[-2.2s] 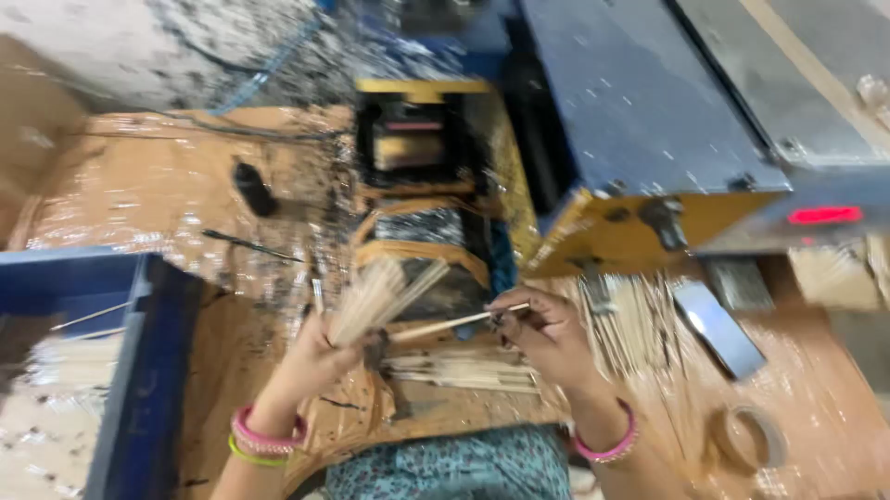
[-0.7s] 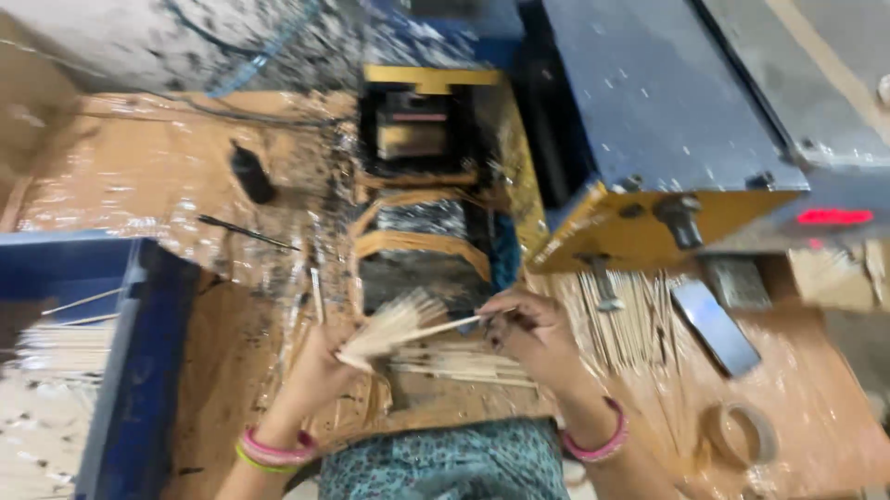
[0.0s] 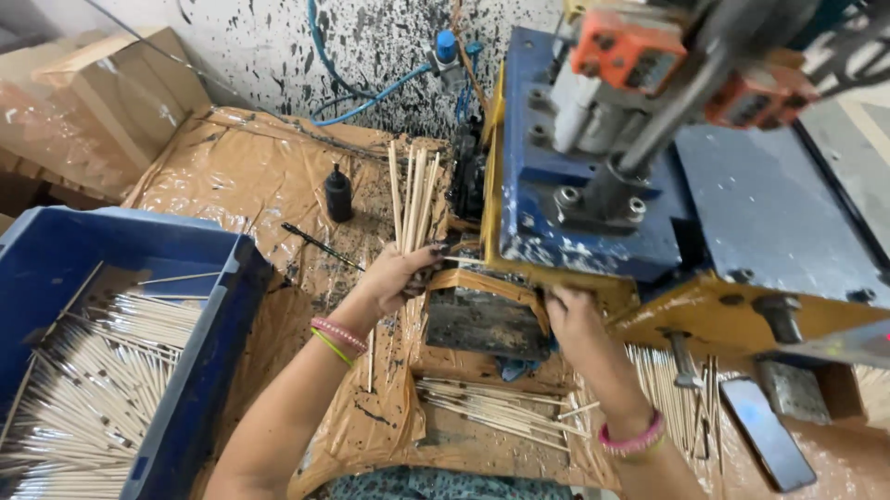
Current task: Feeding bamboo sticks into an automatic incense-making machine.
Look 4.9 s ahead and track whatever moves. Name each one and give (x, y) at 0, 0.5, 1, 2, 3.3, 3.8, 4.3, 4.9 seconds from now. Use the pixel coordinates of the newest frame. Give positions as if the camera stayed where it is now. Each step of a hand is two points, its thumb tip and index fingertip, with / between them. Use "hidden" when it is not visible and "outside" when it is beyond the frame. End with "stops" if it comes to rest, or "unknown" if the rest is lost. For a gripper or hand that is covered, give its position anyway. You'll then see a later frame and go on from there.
bundle of bamboo sticks: (413, 208) (313, 346) (397, 227) (265, 360) (384, 240) (492, 373) (414, 191) hidden
bamboo stick: hidden hidden hidden hidden hidden (519, 375) (487, 252) (580, 306)
left hand: (437, 251)/(437, 256) (349, 351)/(359, 356) (404, 270)/(410, 268) (300, 372)/(298, 359) (396, 287)/(399, 301) (446, 388)/(445, 380) (431, 238)/(430, 246) (367, 331)/(375, 314)
right hand: (550, 299)/(550, 293) (666, 437)/(676, 415) (540, 303)/(525, 290) (654, 419)/(660, 398) (601, 336)/(598, 321) (581, 391)/(569, 363) (560, 281)/(540, 258) (649, 367)/(651, 349)

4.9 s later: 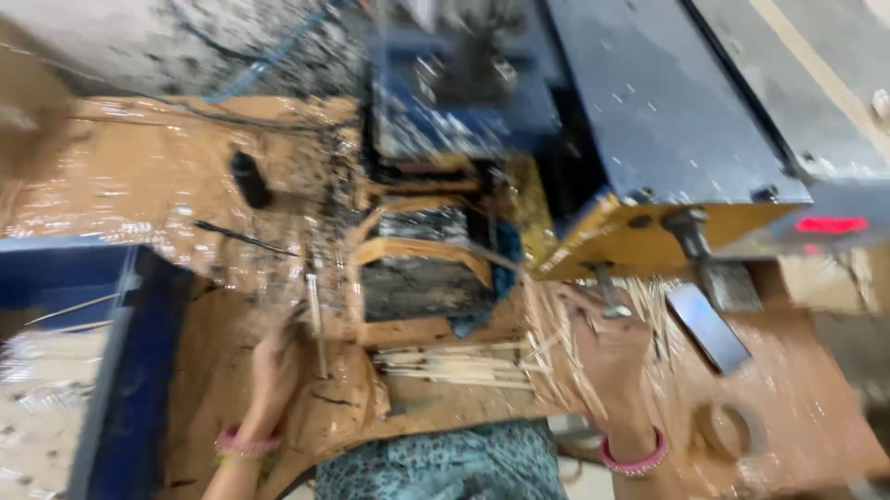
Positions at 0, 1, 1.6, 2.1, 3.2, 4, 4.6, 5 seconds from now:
bundle of bamboo sticks: hidden (282, 167) (207, 301) (325, 283) (177, 352) (288, 179) (190, 338) (406, 330)
left hand: (293, 337)/(297, 317) (328, 219)/(328, 225) (259, 329)/(274, 317) (339, 328)/(349, 334) (213, 359)/(231, 343) (334, 227)/(337, 235) (223, 353)/(234, 331) (376, 358)/(386, 343)
right hand: (571, 303)/(569, 285) (468, 238)/(451, 226) (491, 368)/(475, 352) (463, 300)/(454, 290) (602, 339)/(606, 321) (475, 234)/(457, 226) (576, 307)/(568, 285) (525, 347)/(505, 304)

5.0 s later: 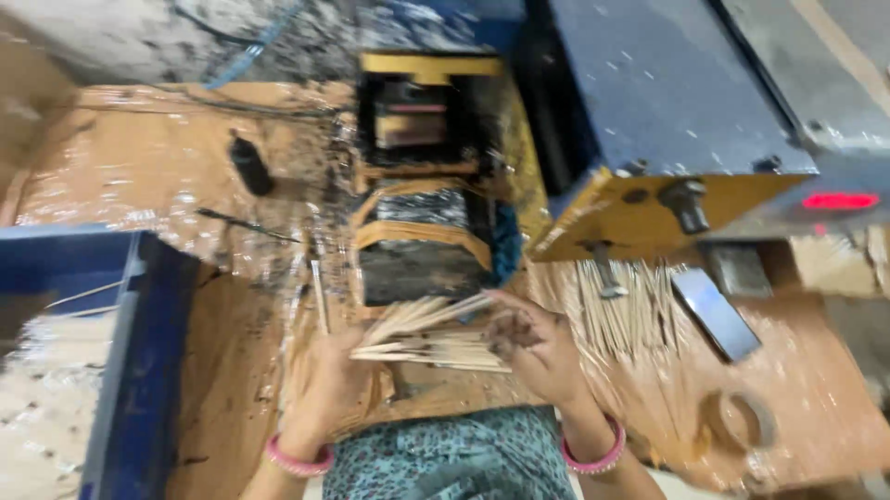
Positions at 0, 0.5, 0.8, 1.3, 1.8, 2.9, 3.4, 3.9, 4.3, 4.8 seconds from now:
bundle of bamboo sticks: (403, 325) (271, 165) (292, 174) (229, 317) (288, 176) (398, 320) (295, 162) (307, 168) (275, 328) (304, 191)
bamboo stick: (448, 312) (393, 212) (392, 220) hidden hidden hidden hidden hidden hidden hidden
bamboo stick: hidden hidden hidden (317, 291) (394, 225) hidden hidden hidden hidden hidden
bamboo stick: hidden hidden hidden hidden hidden hidden hidden hidden (358, 335) (389, 232)
left hand: (372, 352)/(383, 338) (325, 212)/(329, 218) (343, 213)/(348, 220) (280, 335)/(289, 331) (318, 230)/(326, 239) (357, 355)/(365, 354) (322, 212)/(328, 230) (327, 223)/(337, 242) (303, 346)/(318, 340) (317, 245)/(330, 256)
right hand: (521, 342)/(501, 299) (478, 218)/(445, 207) (478, 231)/(471, 221) (595, 327)/(607, 303) (460, 229)/(439, 216) (525, 338)/(520, 314) (461, 221)/(438, 203) (511, 236)/(483, 219) (591, 350)/(591, 341) (459, 240)/(437, 227)

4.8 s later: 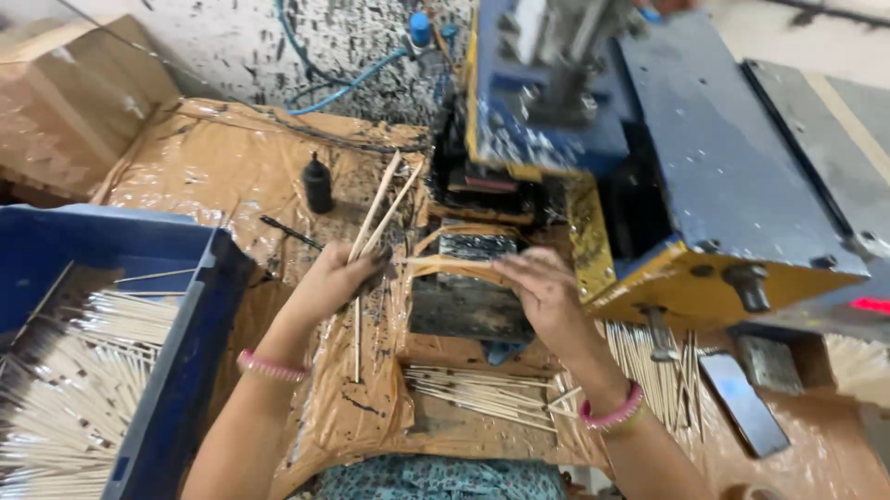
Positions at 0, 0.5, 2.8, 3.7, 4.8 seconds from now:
bundle of bamboo sticks: (381, 211) (389, 194) (480, 326) (381, 213) (363, 200)
left hand: (381, 262)/(390, 275) (395, 239)/(398, 258) (458, 351)/(464, 339) (389, 250)/(398, 257) (386, 237)/(386, 253)
right hand: (519, 282)/(500, 266) (520, 276)/(511, 262) (499, 294)/(486, 288) (533, 285)/(517, 273) (516, 269)/(498, 253)

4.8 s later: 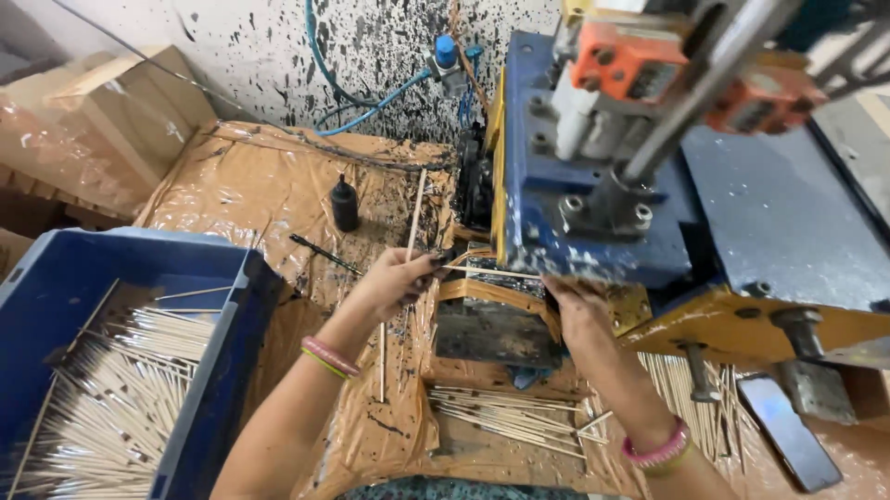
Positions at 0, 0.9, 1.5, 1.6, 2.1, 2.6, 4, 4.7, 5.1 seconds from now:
thick bundle of bamboo sticks: hidden hidden hidden hidden hidden (159, 346) (369, 372) (420, 374) (400, 214)
bamboo stick: hidden (535, 399) (506, 264) (471, 257) hidden hidden hidden hidden hidden
bamboo stick: hidden hidden hidden hidden hidden hidden hidden (530, 396) (498, 272)
left hand: (434, 257)/(434, 272) (481, 397)/(484, 395) (448, 249)/(448, 259) (444, 244)/(441, 256) (240, 286)/(237, 273) (145, 373)/(147, 359) (380, 400)/(366, 366) (439, 416)/(445, 396) (434, 266)/(436, 252)
right hand: (564, 299)/(546, 282) (586, 418)/(585, 387) (576, 295)/(560, 279) (567, 302)/(559, 295) (431, 192)/(447, 199) (438, 185)/(451, 188) (342, 392)/(338, 345) (560, 397)/(558, 386) (562, 300)/(546, 278)

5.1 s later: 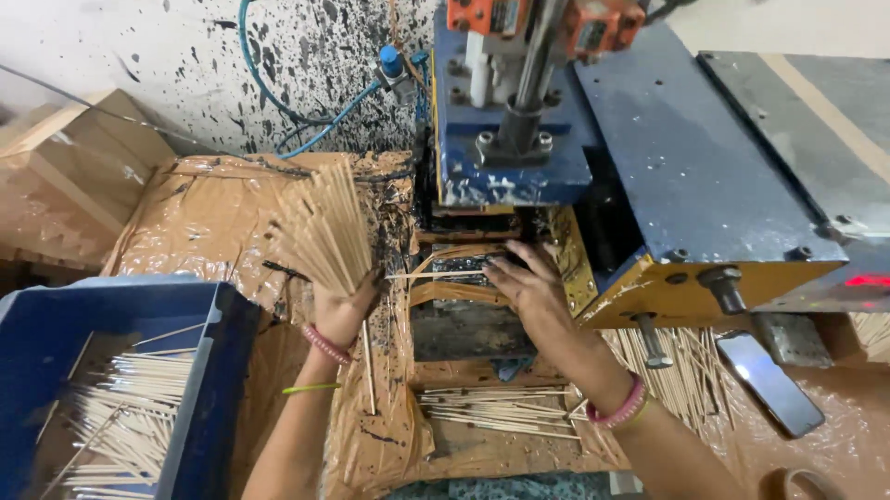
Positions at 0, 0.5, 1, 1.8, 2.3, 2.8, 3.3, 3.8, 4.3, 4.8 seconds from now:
thick bundle of bamboo sticks: (330, 236) (362, 234) (360, 231) (390, 395) (353, 236) (338, 250) (419, 387) (358, 230) (353, 232) (411, 363)
bamboo stick: (438, 274) (463, 278) hidden hidden hidden hidden hidden hidden hidden hidden
bamboo stick: hidden hidden hidden hidden (449, 284) (410, 285) hidden hidden hidden hidden
bamboo stick: hidden hidden hidden hidden hidden hidden hidden (456, 277) (418, 273) hidden
left hand: (374, 280)/(374, 266) (401, 277)/(403, 268) (397, 275)/(400, 269) (423, 427)/(430, 393) (387, 290)/(386, 276) (375, 301)/(379, 286) (412, 432)/(420, 404) (392, 281)/(393, 265) (389, 291)/(391, 276) (406, 398)/(413, 383)
right hand: (506, 288)/(485, 271) (536, 307)/(523, 273) (539, 284)/(538, 253) (568, 401)/(558, 380) (516, 307)/(492, 282) (537, 305)/(535, 285) (569, 408)/(562, 402) (525, 295)/(507, 271) (552, 303)/(538, 289) (597, 399)/(596, 365)

